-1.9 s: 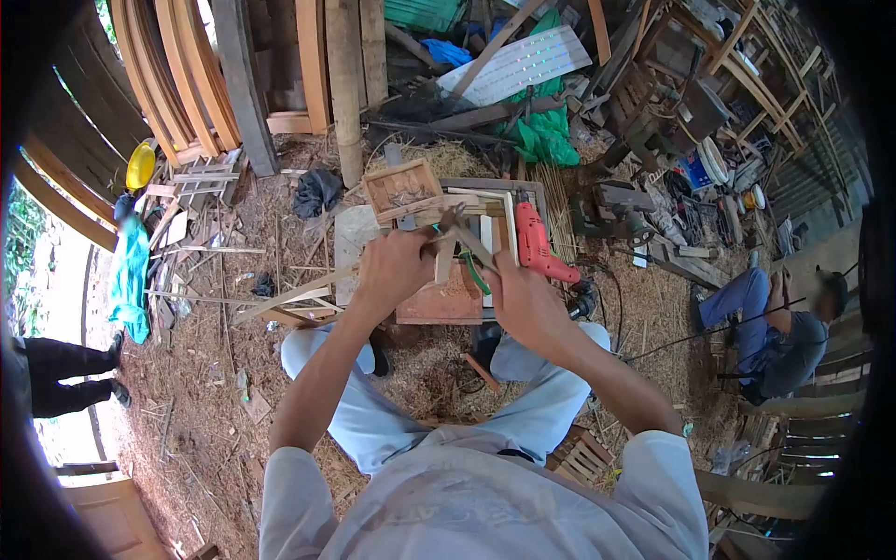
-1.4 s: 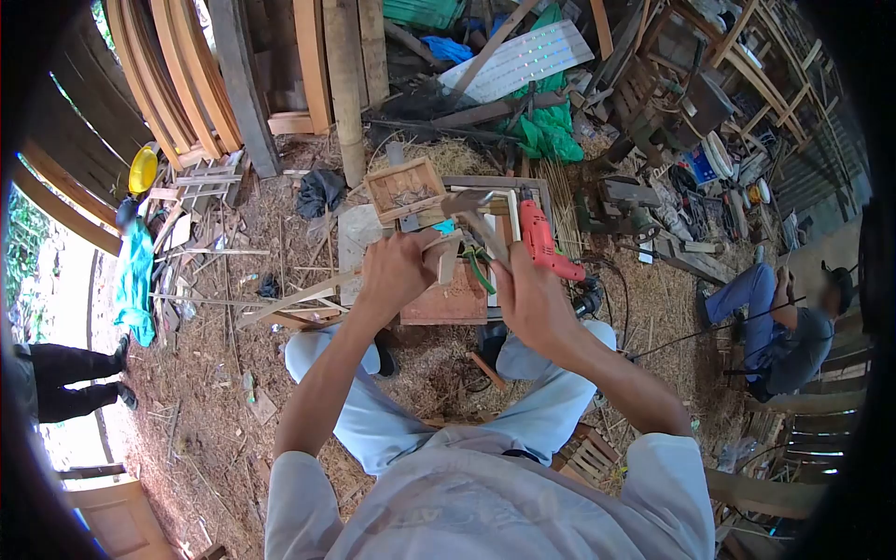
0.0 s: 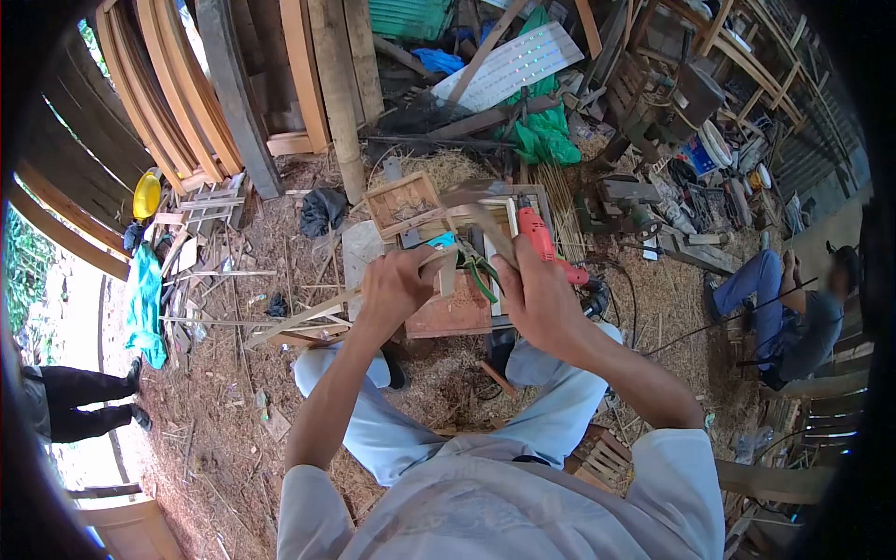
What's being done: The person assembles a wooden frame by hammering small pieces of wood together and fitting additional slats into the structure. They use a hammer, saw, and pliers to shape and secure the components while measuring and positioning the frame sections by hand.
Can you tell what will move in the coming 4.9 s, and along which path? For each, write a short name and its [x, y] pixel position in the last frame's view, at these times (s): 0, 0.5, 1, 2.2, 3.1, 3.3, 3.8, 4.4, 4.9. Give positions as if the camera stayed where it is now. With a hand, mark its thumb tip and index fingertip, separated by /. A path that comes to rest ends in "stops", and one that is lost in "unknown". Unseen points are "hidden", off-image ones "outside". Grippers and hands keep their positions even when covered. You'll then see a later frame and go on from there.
hammer with wooden handle: [496, 235] [474, 252] [514, 222] [581, 123] [591, 121] [548, 112] [527, 136] [529, 134] [520, 148]
thin wooden slat frame: [350, 298] [350, 298] [361, 281] [425, 250] [425, 251] [443, 255] [460, 263] [483, 258] [482, 255]
left hand: [434, 260]/[428, 253] [425, 264]/[429, 251] [403, 230]/[404, 213] [273, 150]/[286, 137] [278, 177]/[280, 161] [282, 137]/[239, 85] [469, 171]/[462, 183] [496, 157]/[473, 151] [468, 157]/[470, 139]
right hand: [493, 271]/[509, 264] [491, 270]/[509, 263] [505, 239]/[514, 237] [536, 140]/[526, 150] [542, 138]/[530, 145] [510, 138]/[505, 148] [507, 160]/[503, 160] [503, 146]/[518, 140] [486, 162]/[503, 158]

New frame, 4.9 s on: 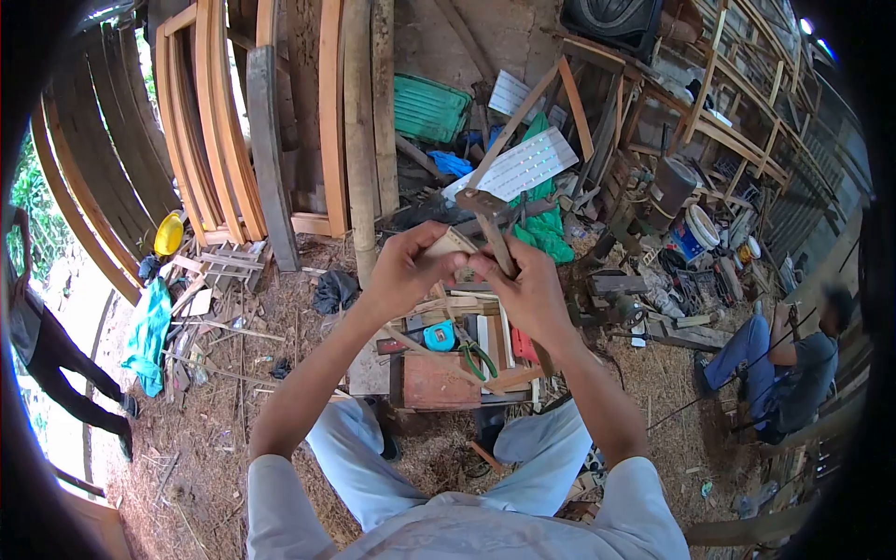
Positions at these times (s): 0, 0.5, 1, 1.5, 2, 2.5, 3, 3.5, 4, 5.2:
hammer with wooden handle: [498, 248] [503, 259] [504, 258] [502, 263] [505, 257] [451, 249] [436, 288] [423, 282] [424, 283] [418, 290]
thin wooden slat frame: [469, 322] [471, 325] [473, 326] [467, 324] [447, 314] [404, 260] [327, 275] [314, 275] [318, 284] [349, 348]
left hand: [462, 253]/[465, 241] [453, 274]/[451, 256] [456, 263]/[455, 252] [458, 266]/[454, 260] [454, 246]/[448, 219] [375, 193]/[391, 201] [341, 217]/[338, 211] [316, 221]/[316, 223] [322, 227]/[319, 231] [416, 328]/[414, 313]
right hand: [474, 257]/[487, 255] [472, 274]/[480, 258] [475, 268]/[482, 257] [471, 277]/[474, 268] [472, 256]/[465, 250] [422, 226]/[418, 219] [432, 289]/[441, 291] [411, 293]/[411, 285] [420, 289]/[421, 286] [412, 298]/[420, 296]

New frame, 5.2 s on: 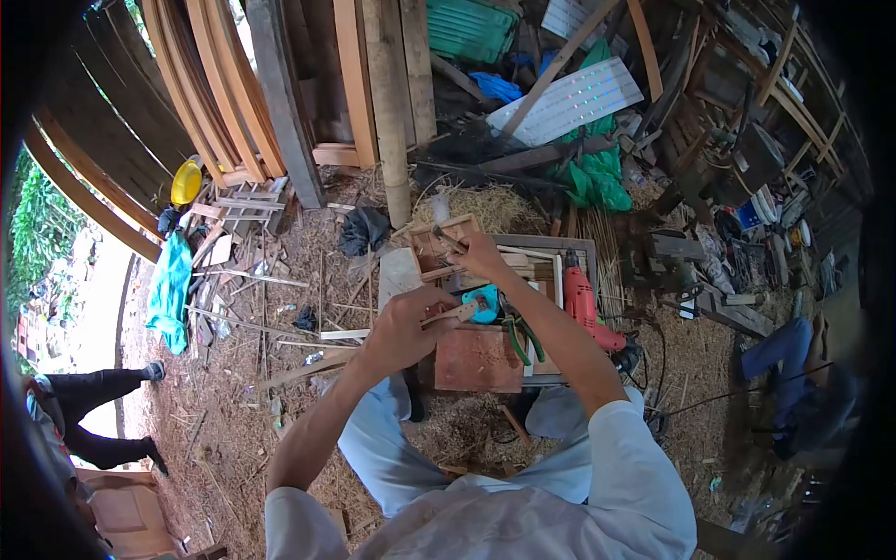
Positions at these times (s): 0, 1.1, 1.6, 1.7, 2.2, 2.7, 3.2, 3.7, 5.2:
hammer with wooden handle: [456, 245] [496, 277] [482, 289] [478, 290] [471, 286] [491, 292] [486, 291] [488, 294] [488, 301]
left hand: [452, 320]/[450, 300] [452, 312]/[452, 300] [445, 306]/[448, 296] stops
right hand: [449, 255]/[459, 252] [472, 285]/[480, 278] [468, 294]/[479, 285] [471, 297]/[476, 285] [467, 303]/[473, 285] [493, 306]/[506, 293] [489, 304]/[503, 287] [493, 306]/[509, 297] [492, 307]/[507, 296]

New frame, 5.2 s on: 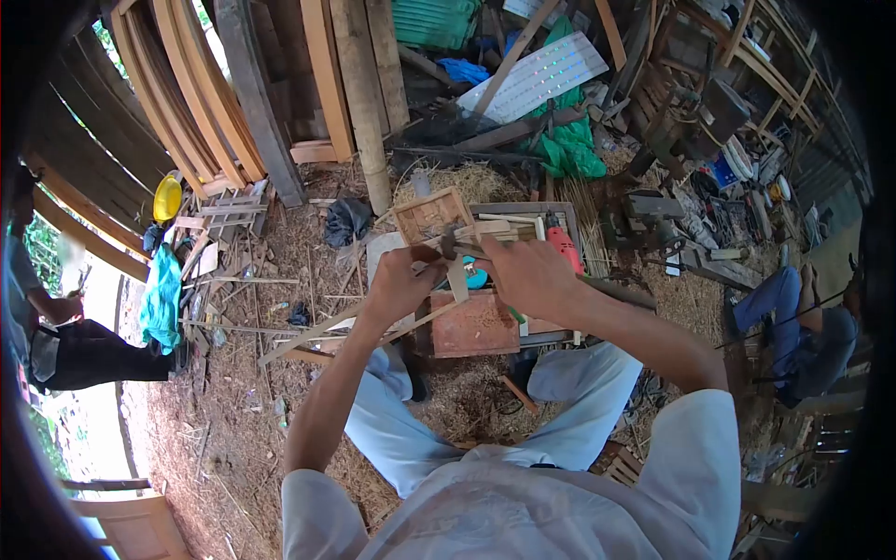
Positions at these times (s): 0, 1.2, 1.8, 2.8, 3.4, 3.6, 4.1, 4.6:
hammer with wooden handle: [476, 252] [516, 221] [579, 183] [602, 175] [614, 175] [577, 194] [538, 230] [492, 250]
thin wooden slat frame: [367, 315] [381, 295] [444, 252] [462, 219] [475, 223] [478, 217] [386, 227] [345, 236]
left hand: [440, 263]/[436, 254] [426, 235]/[420, 223] [324, 108]/[346, 132] [320, 150]/[338, 143] [361, 168]/[349, 128] [399, 220]/[401, 198] [343, 270]/[352, 275] [314, 272]/[329, 264]
right hand: [481, 256]/[493, 245] [509, 230]/[517, 226] [586, 159]/[556, 178] [584, 158]/[571, 151] [596, 137]/[597, 143] [586, 126]/[587, 134] [525, 216]/[532, 213] [466, 226]/[468, 219]

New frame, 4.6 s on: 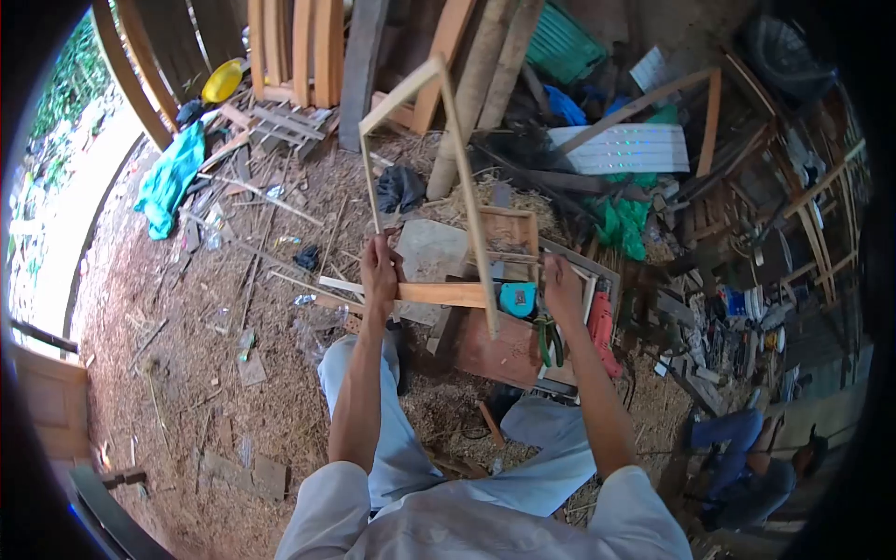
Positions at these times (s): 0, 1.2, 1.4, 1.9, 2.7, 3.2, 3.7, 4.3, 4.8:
hammer with wooden handle: [543, 287] [564, 326] stops
thin wooden slat frame: [427, 210] [294, 257] [293, 273] [353, 265] [408, 261] [379, 252] [433, 291] [425, 333] [404, 298]
thin wooden slat frame with pale crosspiece: [333, 291] [331, 308] [332, 309] [386, 213] [522, 236] [533, 241] [536, 238] [602, 240] [583, 250]
left hand: [378, 231]/[394, 229] [299, 273]/[300, 269] [295, 283]/[296, 281] [355, 258]/[352, 246] [395, 253]/[399, 247] [379, 246]/[381, 230] [424, 303]/[423, 296] [431, 319]/[434, 316] [431, 310]/[422, 309]
right hand: [546, 258]/[545, 252] [364, 290]/[361, 276] [368, 293]/[368, 287] [411, 215]/[411, 210] [598, 275]/[588, 266] [619, 278]/[615, 260] [583, 276]/[590, 263] [636, 290]/[644, 273] [630, 296]/[632, 280]

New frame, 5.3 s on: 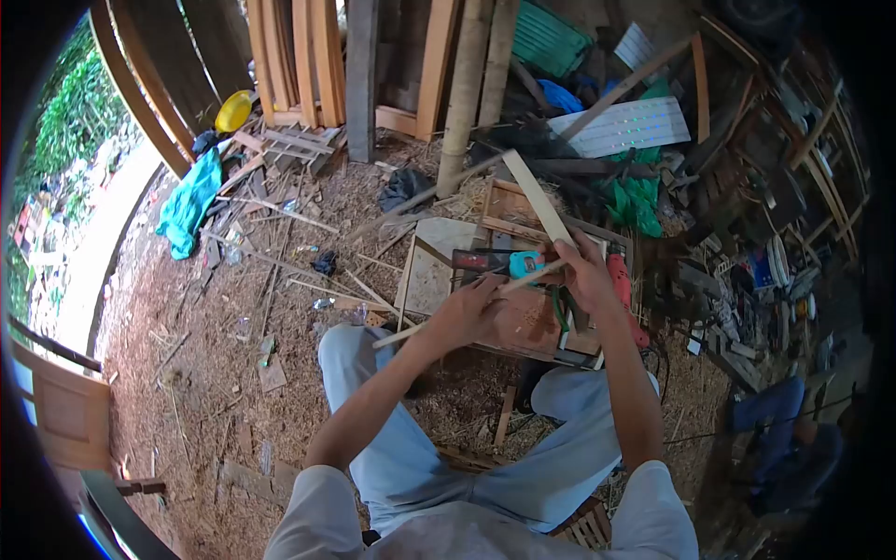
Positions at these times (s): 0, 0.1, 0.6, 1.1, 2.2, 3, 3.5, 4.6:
thin wooden slat frame: [424, 277] [424, 277] [424, 277] [424, 277] [379, 267] [439, 351] [471, 363] [471, 363]
thin wooden slat frame with pale crosspiece: [455, 252] [430, 235] [348, 260] [391, 256] [419, 250] [464, 350] hidden hidden
short wooden slat: [504, 416] [504, 416] [504, 416] [504, 416] hidden hidden [509, 419] [492, 374]
left hand: [497, 299]/[494, 283] [470, 281]/[470, 267] [336, 225]/[349, 229] [362, 297]/[360, 302] [385, 284]/[384, 291] [446, 341]/[440, 325] [451, 369]/[440, 366] [505, 378]/[501, 359]
right hand: [558, 236]/[550, 221] [524, 215]/[516, 204] [366, 303]/[362, 298] [409, 279]/[404, 274] [438, 302]/[435, 298] [474, 376]/[478, 349] [516, 384]/[509, 381] [510, 401]/[520, 381]

